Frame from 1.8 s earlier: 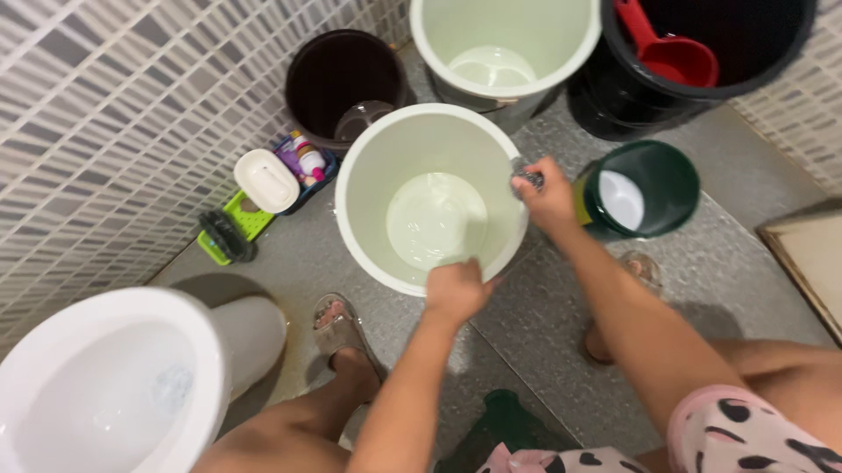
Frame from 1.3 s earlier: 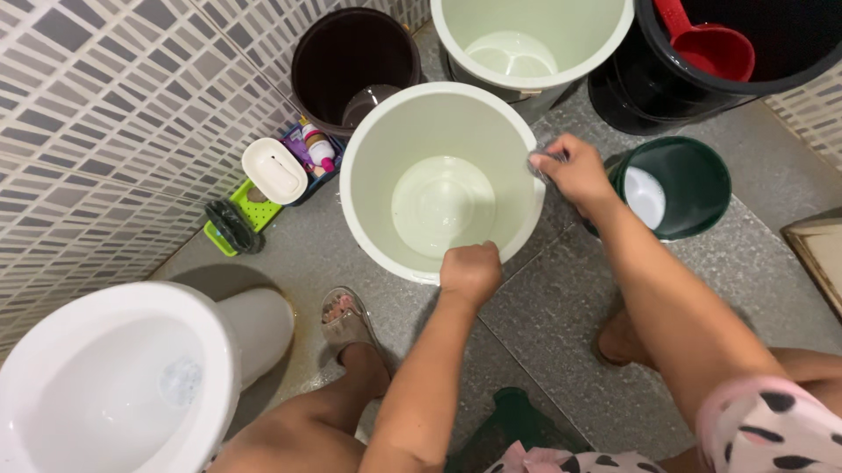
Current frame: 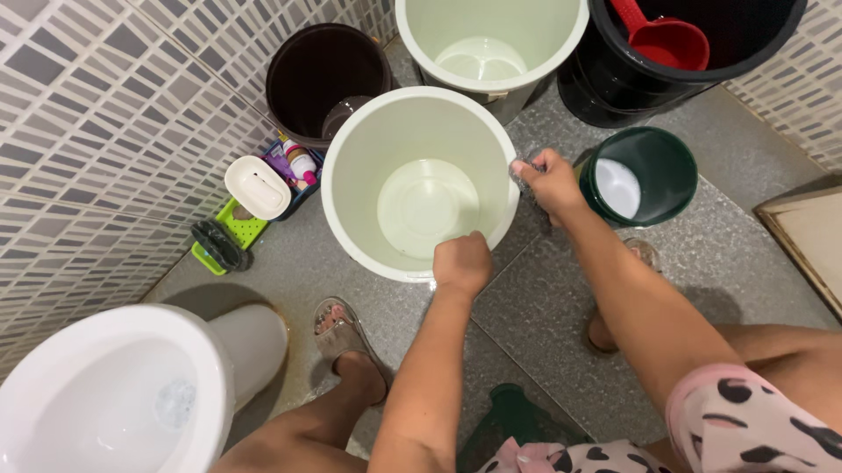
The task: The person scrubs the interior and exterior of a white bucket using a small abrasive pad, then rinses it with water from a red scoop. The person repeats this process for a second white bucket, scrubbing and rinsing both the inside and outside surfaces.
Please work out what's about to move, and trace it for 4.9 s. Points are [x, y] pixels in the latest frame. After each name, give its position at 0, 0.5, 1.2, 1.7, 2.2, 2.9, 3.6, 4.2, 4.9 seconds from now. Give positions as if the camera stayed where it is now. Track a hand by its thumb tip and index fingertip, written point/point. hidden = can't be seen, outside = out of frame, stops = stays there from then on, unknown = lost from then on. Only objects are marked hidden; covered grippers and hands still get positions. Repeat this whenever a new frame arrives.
white plastic bucket: [421, 185] [427, 185] [431, 177] [430, 174] [441, 165] [442, 166] [433, 173] stops
steel wool scouring pad: [526, 171] [527, 194] [523, 146] [458, 84] [338, 109] [526, 129] [542, 170] [538, 170] [540, 147]
left hand: [478, 250]/[477, 251] [480, 250]/[479, 250] [482, 247]/[480, 246] [486, 247]/[484, 247] [502, 238]/[495, 218] [491, 245]/[488, 246] [480, 249]/[475, 242] [475, 251]/[474, 254] [480, 250]/[479, 251]
right hand: [514, 177]/[532, 180] [510, 196]/[534, 187] [512, 146]/[523, 136] [467, 92]/[464, 83] [344, 143]/[347, 143] [526, 134]/[534, 123] [545, 172]/[547, 161] [523, 172]/[533, 166] [525, 147]/[534, 153]

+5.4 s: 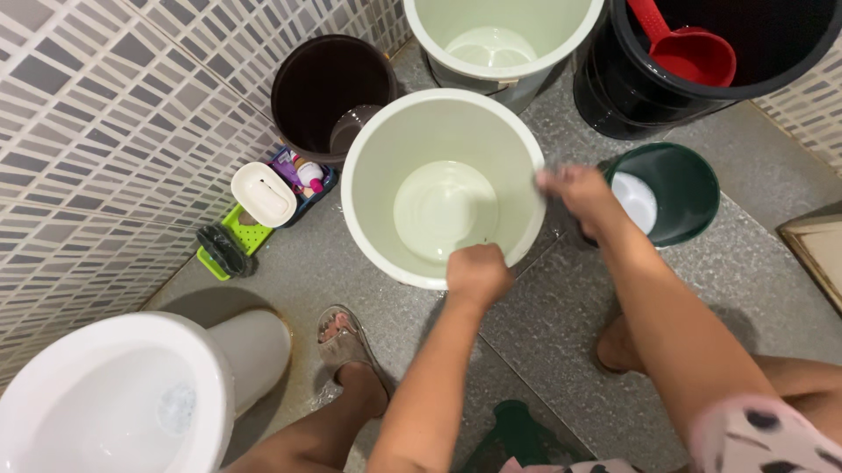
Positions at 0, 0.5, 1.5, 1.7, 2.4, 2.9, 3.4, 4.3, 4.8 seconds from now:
white plastic bucket: [443, 189] [452, 195] [463, 166] [465, 164] [464, 164] [466, 173] [461, 173] [440, 189] [440, 193]
steel wool scouring pad: [549, 181] [540, 127] [538, 207] [521, 224] [535, 207] [552, 134] [553, 193] [533, 147] [530, 155]
left hand: [501, 266]/[494, 265] [447, 296]/[434, 288] [487, 255]/[483, 257] [485, 255]/[483, 258] [492, 249]/[490, 252] [501, 264]/[487, 265] [519, 251]/[512, 252] [500, 262]/[494, 267] [521, 261]/[505, 269]
right hand: [536, 179]/[544, 177] [534, 118]/[535, 108] [535, 223]/[544, 234] [523, 222]/[534, 229] [537, 205]/[546, 207] [548, 138]/[556, 133] [552, 188]/[568, 181] [522, 155]/[537, 146] [523, 165]/[539, 151]

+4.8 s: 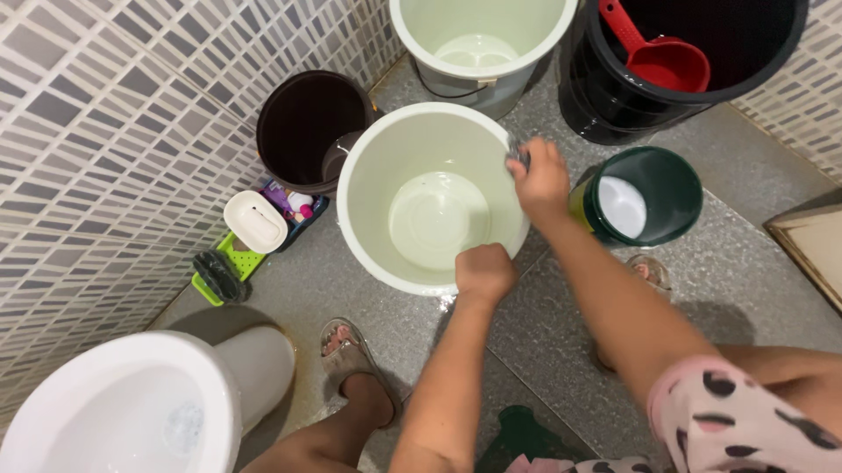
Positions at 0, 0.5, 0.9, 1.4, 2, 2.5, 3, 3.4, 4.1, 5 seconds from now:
white plastic bucket: [433, 198] [474, 176] [439, 207] [442, 176] [451, 183] [478, 217] [448, 217] [449, 205] [443, 204] [435, 201]
steel wool scouring pad: [518, 156] [568, 170] [545, 255] [560, 220] [587, 160] [497, 173] [543, 145] [485, 162] [398, 187] [466, 147]
left hand: [515, 259]/[500, 268] [404, 219]/[371, 187] [519, 214]/[490, 172] [602, 201]/[593, 154] [395, 251]/[350, 230] [470, 235]/[454, 220] [350, 279]/[375, 274] [393, 265]/[409, 269] [431, 226]/[375, 208] [423, 222]/[370, 210]
right hand: [511, 166]/[527, 152] [559, 177]/[574, 163] [539, 217]/[530, 216] [487, 217]/[466, 213] [541, 134]/[529, 137] [461, 147]/[465, 152] [536, 111]/[537, 108] [477, 184]/[481, 157] [401, 188]/[396, 185] [461, 163]/[465, 143]

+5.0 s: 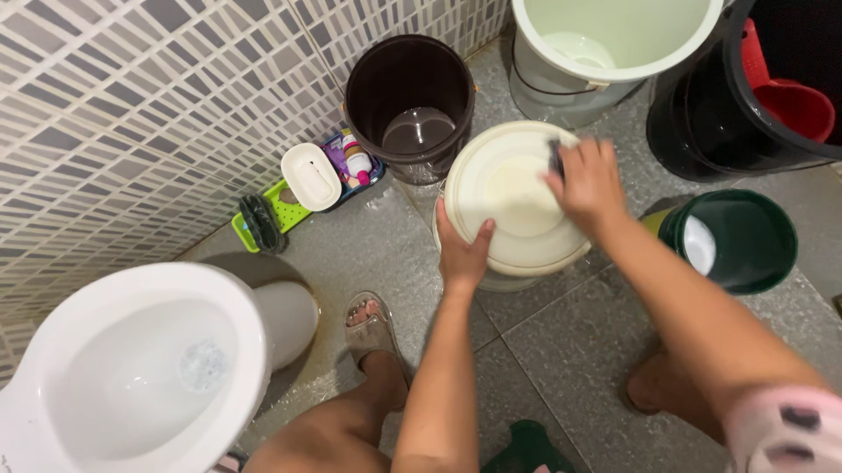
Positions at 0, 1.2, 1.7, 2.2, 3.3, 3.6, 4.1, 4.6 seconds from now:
white plastic bucket: [518, 205] [523, 202] [561, 177] stops
steel wool scouring pad: [558, 158] [538, 252] [676, 237] [683, 189] [594, 129] [616, 154] [594, 116] [535, 103]
left hand: [492, 223]/[439, 198] [458, 183]/[442, 176] [558, 232]/[552, 180] [581, 207]/[558, 160] [589, 204]/[563, 156] [587, 204]/[559, 159] stops
right hand: [548, 173]/[557, 153] [551, 260]/[540, 257] [663, 253]/[668, 249] [697, 200]/[676, 178] [597, 144]/[612, 139] [605, 159]/[617, 146] [594, 113]/[596, 112] [526, 112]/[525, 113]

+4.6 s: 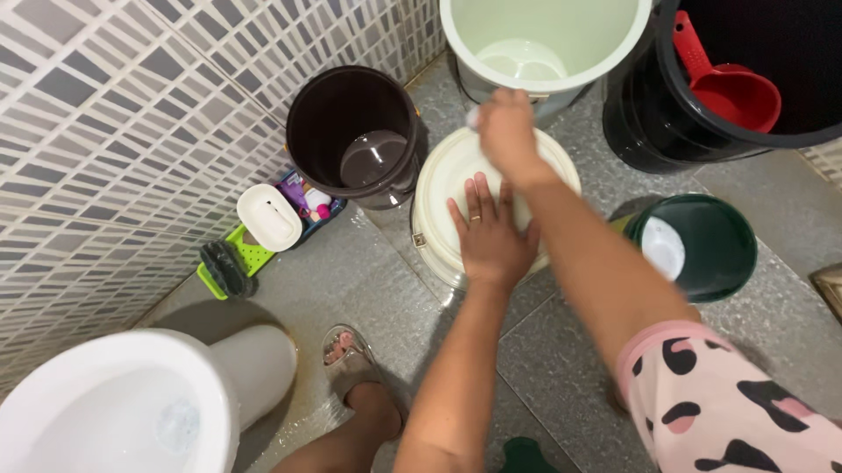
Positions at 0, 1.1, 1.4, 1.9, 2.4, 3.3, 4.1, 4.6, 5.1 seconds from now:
white plastic bucket: [495, 210] [495, 210] [495, 210] [506, 210] [506, 222] [509, 205] [512, 180] [510, 176] [511, 173]
steel wool scouring pad: [475, 120] [564, 212] [575, 203] [561, 210] [580, 213] [575, 202] [586, 165] [591, 153] [589, 182]
left hand: [535, 223]/[498, 179] [514, 208]/[481, 175] [516, 210]/[482, 176] [483, 206]/[466, 164] [517, 289]/[469, 219] [478, 267]/[475, 208] [512, 250]/[477, 197] [521, 240]/[484, 196] [520, 234]/[485, 193]
right hand: [467, 130]/[466, 131] [557, 211]/[561, 207] [565, 206]/[570, 199] [555, 208]/[558, 204] [565, 207]/[578, 206] [563, 200]/[584, 199] [575, 170]/[592, 172] [581, 149]/[594, 164] [576, 179]/[588, 192]

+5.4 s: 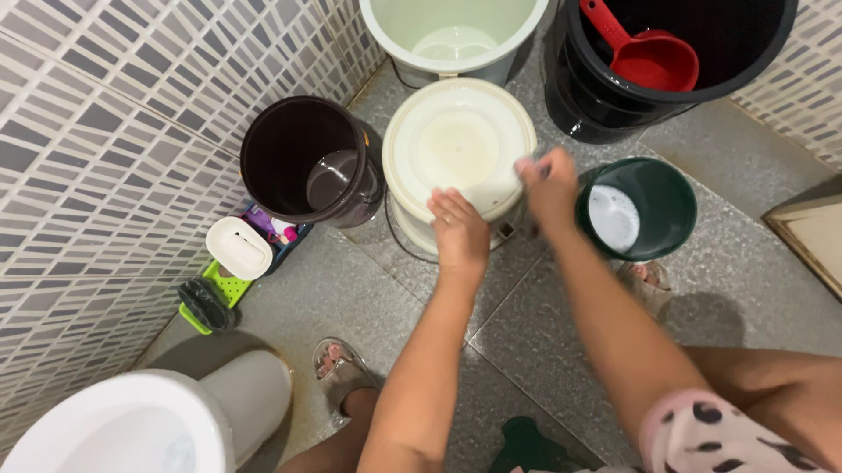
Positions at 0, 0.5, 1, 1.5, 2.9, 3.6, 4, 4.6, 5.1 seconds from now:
white plastic bucket: [458, 163] [459, 170] [461, 172] [461, 165] [434, 188] [451, 207] stops
steel wool scouring pad: [533, 169] [531, 181] [482, 183] [468, 121] [481, 209] [460, 193] [439, 186] [441, 201] [489, 209]
left hand: [473, 223]/[451, 194] [472, 242]/[443, 172] [477, 236]/[440, 174] [481, 236]/[436, 176] [470, 248]/[424, 220] [478, 277]/[407, 215] [478, 273]/[407, 213] stops
right hand: [517, 169]/[537, 173] [514, 183]/[532, 184] [490, 186]/[487, 181] [462, 146]/[464, 149] [491, 213]/[497, 208] [462, 198]/[450, 187] [438, 200]/[433, 196] [446, 217]/[440, 202] [500, 215]/[492, 208]

